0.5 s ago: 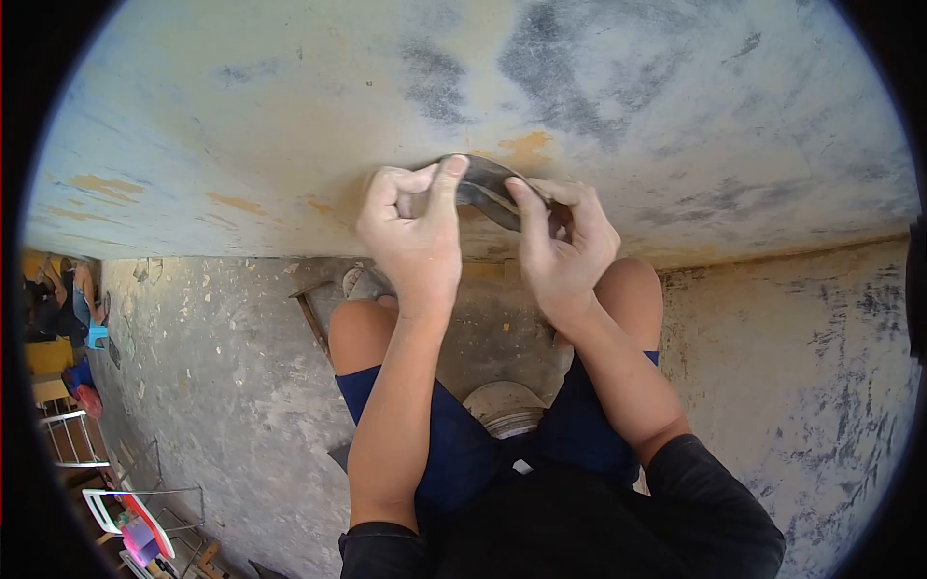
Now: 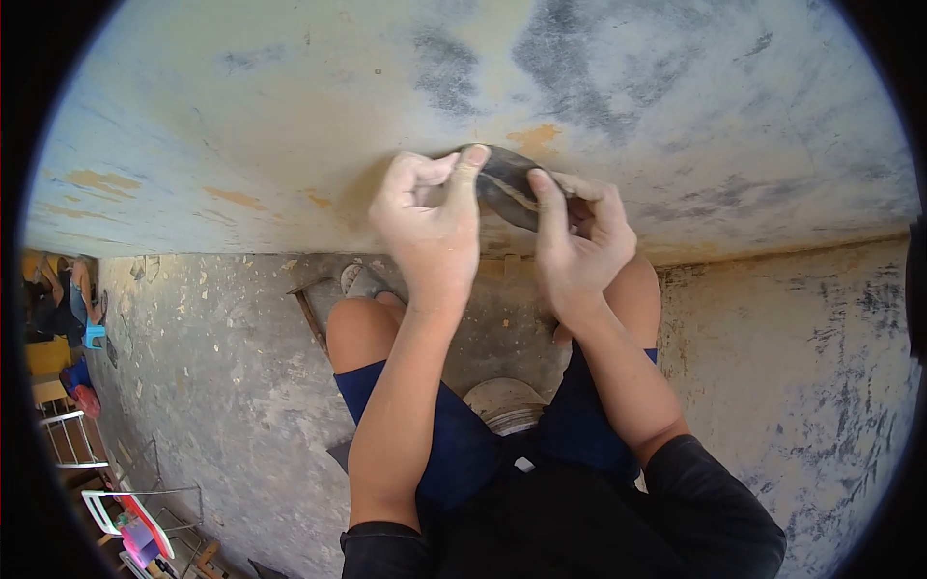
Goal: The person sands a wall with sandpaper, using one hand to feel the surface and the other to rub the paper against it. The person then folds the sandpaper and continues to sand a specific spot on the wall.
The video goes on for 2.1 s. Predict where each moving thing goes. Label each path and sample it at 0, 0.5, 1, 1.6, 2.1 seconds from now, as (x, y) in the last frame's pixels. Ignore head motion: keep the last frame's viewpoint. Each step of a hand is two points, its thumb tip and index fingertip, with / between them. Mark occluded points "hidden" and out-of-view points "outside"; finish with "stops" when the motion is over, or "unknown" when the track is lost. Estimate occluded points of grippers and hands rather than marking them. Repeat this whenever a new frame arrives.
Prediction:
dark gray sandpaper: (505, 185) (506, 192) (506, 202) (493, 215) (482, 217)
left hand: (479, 151)/(459, 177) (477, 155)/(460, 179) (484, 154)/(464, 177) (460, 175)/(440, 175) (457, 178)/(436, 174)
right hand: (537, 179)/(549, 181) (538, 181)/(548, 185) (545, 172)/(548, 175) (527, 182)/(529, 188) (518, 183)/(524, 188)

